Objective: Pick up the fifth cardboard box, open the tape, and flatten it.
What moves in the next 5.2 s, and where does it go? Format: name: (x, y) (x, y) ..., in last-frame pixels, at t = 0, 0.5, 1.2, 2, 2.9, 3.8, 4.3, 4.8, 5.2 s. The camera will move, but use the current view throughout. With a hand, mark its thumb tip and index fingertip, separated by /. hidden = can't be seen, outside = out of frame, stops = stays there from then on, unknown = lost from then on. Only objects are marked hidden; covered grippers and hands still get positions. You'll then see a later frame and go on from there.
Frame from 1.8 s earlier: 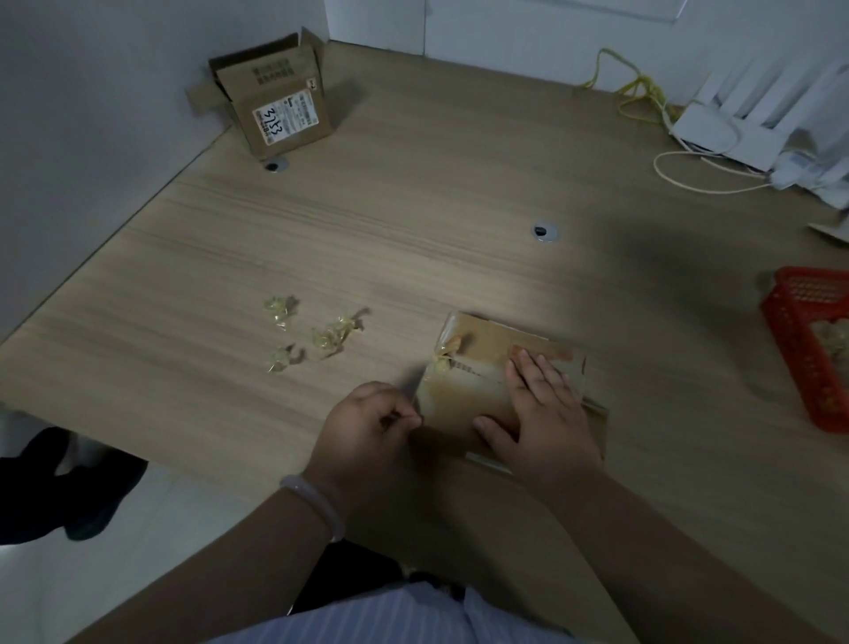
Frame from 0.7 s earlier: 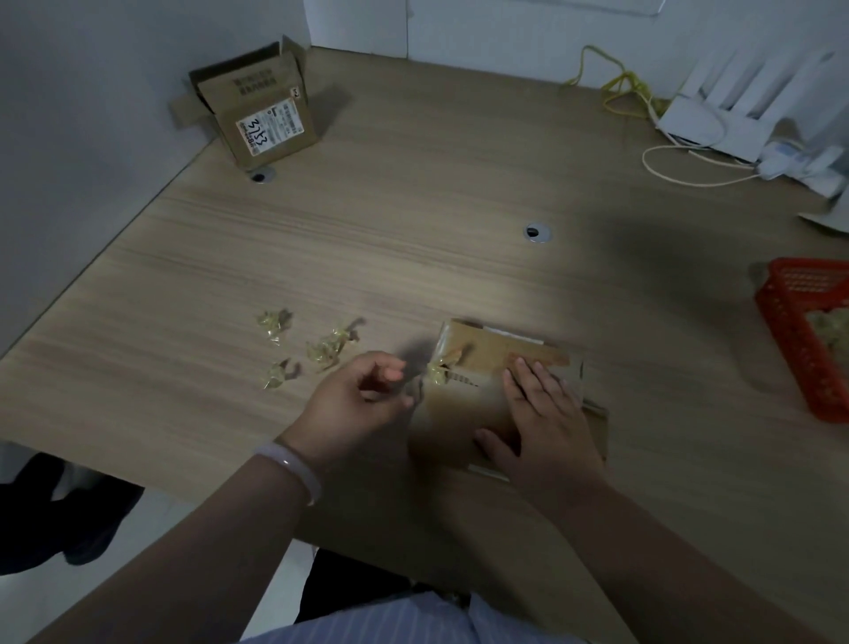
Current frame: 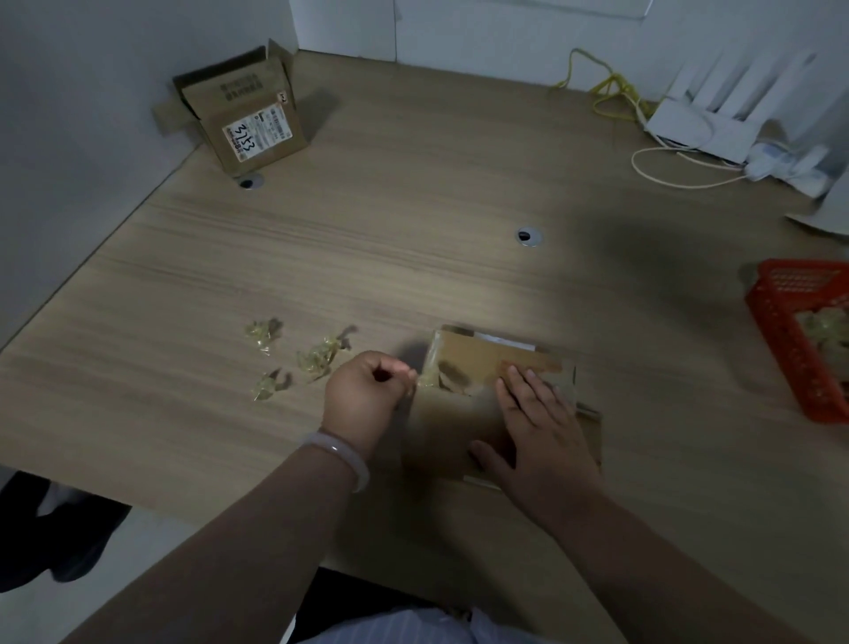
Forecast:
crumpled strip of clear packing tape: (427, 380) (437, 396) (426, 392) (426, 392) (426, 392) (406, 377) (407, 356) (411, 348) (403, 322)
left hand: (411, 375)/(409, 376) (408, 406)/(423, 392) (422, 334)/(428, 329) (428, 332)/(433, 334) (419, 365)/(416, 348) (393, 386)/(394, 379) (407, 374)/(397, 370) (403, 374)/(402, 365) (407, 344)/(398, 334)
right hand: (474, 440)/(498, 379) (477, 439)/(496, 383) (471, 400)/(477, 357) (471, 404)/(474, 362) stops

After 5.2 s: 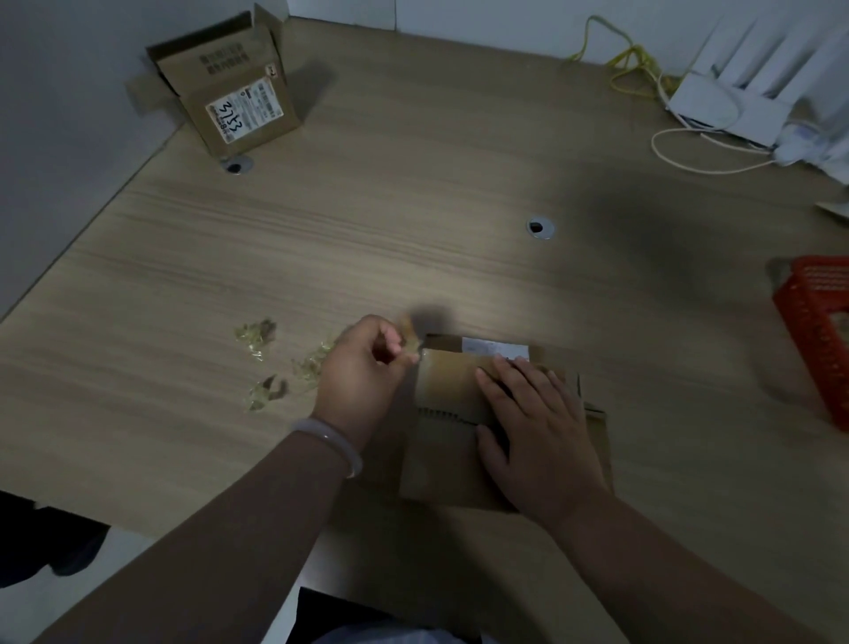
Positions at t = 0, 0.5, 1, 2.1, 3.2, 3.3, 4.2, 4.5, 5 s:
cardboard box with small white label: (504, 422) (505, 423) (505, 424) (500, 424) (508, 448) (509, 450) (500, 397) (523, 374) (542, 370)
crumpled strip of clear packing tape: (409, 337) (415, 360) (414, 349) (320, 351) (295, 349) stops
left hand: (412, 355)/(402, 347) (409, 368)/(417, 335) (408, 357)/(402, 354) (310, 356)/(305, 348) (416, 430)/(436, 433) (437, 462)/(452, 439) (485, 426)/(430, 335) (434, 402)/(435, 290) (435, 472)/(466, 414)
right hand: (481, 425)/(481, 375) (474, 430)/(482, 372) (477, 429)/(481, 372) (497, 426)/(491, 381) (593, 452)/(568, 471) (579, 455)/(562, 468) (517, 440)/(560, 364) (595, 417)/(605, 335) (648, 383)/(612, 394)

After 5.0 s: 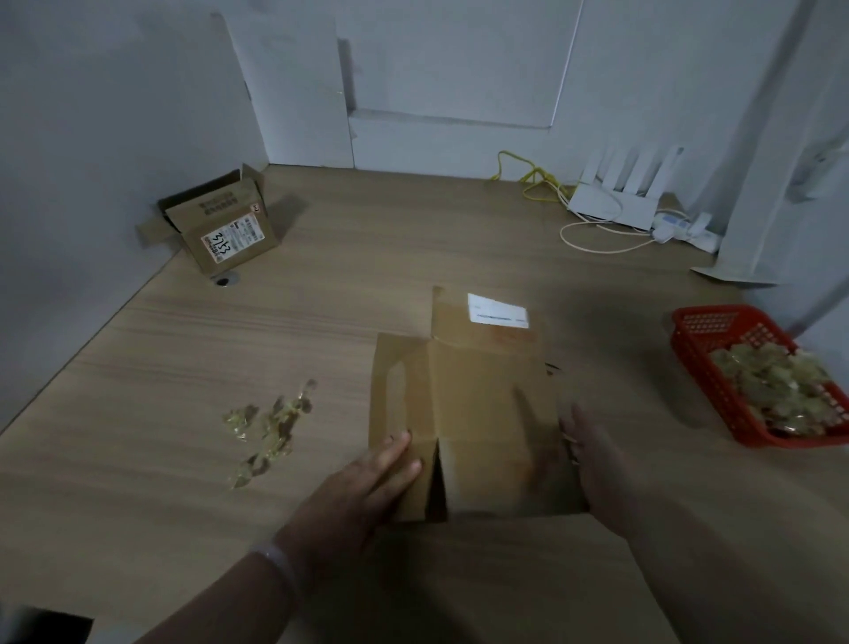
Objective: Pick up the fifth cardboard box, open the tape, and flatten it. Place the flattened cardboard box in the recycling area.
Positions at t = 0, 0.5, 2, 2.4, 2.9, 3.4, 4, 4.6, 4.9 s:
cardboard box with small white label: (474, 412) (483, 451) (472, 492) (476, 456) (472, 455) (472, 454) (476, 458) (476, 466) (481, 504)
left hand: (395, 505)/(417, 454) (402, 447)/(403, 404) (460, 519)/(452, 462) (471, 476)/(459, 421) (463, 452)/(448, 398) (462, 449)/(450, 421) (443, 482)/(431, 431) (410, 495)/(383, 449) (405, 520)/(375, 494)
right hand: (554, 412)/(534, 427) (543, 468)/(559, 445) (532, 524)/(537, 461) (487, 473)/(508, 423) (495, 450)/(519, 408) (507, 459)/(509, 430) (516, 494)/(543, 451) (560, 516)/(598, 499) (571, 541)/(590, 555)

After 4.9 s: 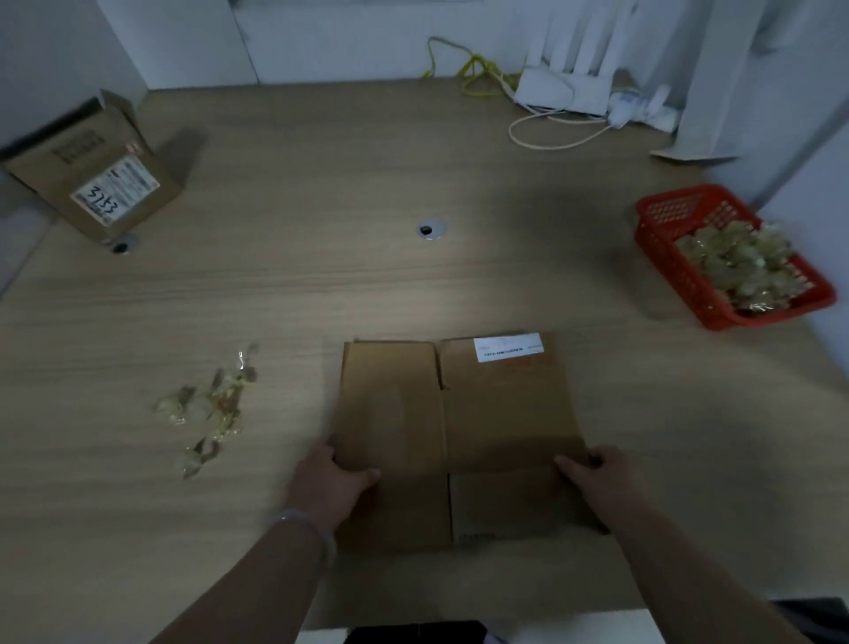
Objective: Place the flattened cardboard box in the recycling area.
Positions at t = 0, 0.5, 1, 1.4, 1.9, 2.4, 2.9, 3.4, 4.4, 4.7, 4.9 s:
cardboard box with small white label: (458, 441) (632, 452) outside hidden hidden outside outside outside outside hidden hidden
left hand: (380, 473)/(345, 452) (490, 427)/(460, 389) outside unknown
right hand: (552, 459)/(572, 467) (808, 575)/outside unknown

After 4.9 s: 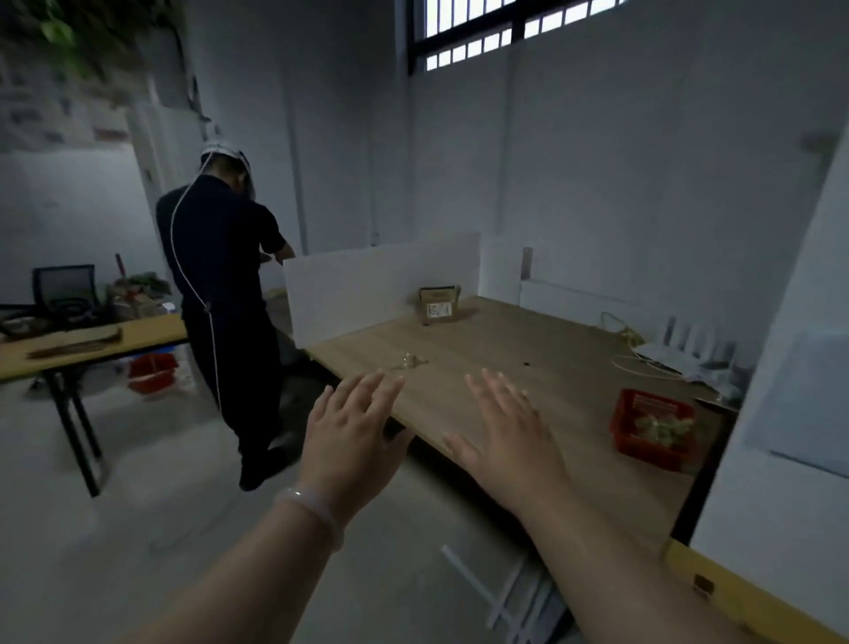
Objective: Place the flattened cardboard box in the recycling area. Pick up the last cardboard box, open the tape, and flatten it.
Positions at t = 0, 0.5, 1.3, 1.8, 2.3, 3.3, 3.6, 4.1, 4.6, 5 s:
cardboard box with shipping label marked 3753: (438, 304) (438, 304) (438, 304) (438, 304) (438, 304) (437, 301) (439, 305) (453, 315) (465, 332) (468, 340)
left hand: (411, 431)/(399, 376) (358, 358)/(352, 322) (371, 299)/(365, 283) (391, 291)/(389, 279) (406, 289)/(403, 282) (422, 302)/(413, 297) (421, 303)/(414, 301) (432, 310)/(431, 306) (440, 324)/(445, 316) (440, 337)/(447, 321)
right hand: (446, 429)/(470, 366) (386, 358)/(405, 319) (389, 302)/(405, 284) (404, 294)/(419, 281) (426, 299)/(437, 289) (445, 301)/(454, 298) (444, 303)/(453, 307) (453, 317)/(468, 316) (468, 340)/(480, 335) (463, 353)/(487, 345)

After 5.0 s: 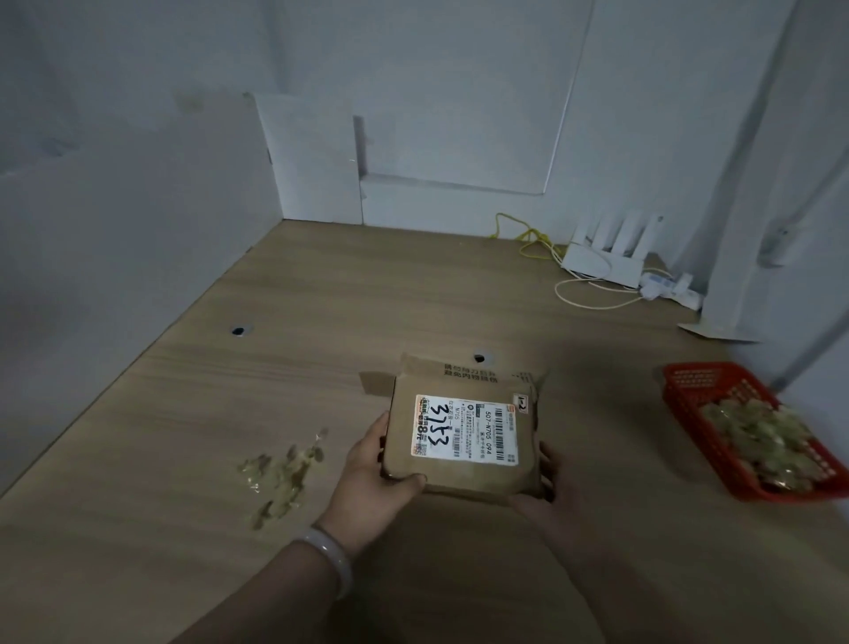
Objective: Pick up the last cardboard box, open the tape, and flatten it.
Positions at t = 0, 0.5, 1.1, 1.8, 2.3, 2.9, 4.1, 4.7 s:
cardboard box with shipping label marked 3753: (462, 429) (432, 476) (437, 484) (431, 467) (432, 466) (432, 489) stops
left hand: (418, 479)/(401, 412) (393, 481)/(376, 439) (387, 462)/(384, 447) (362, 495)/(363, 489) (367, 492)/(363, 482) (356, 495)/(352, 499) (371, 449)/(376, 450) (375, 439)/(375, 441)
right hand: (506, 503)/(527, 438) (489, 471)/(501, 466) (483, 463)/(500, 442) (398, 499)/(411, 443) (398, 496)/(410, 439) (396, 520)/(407, 463) stops

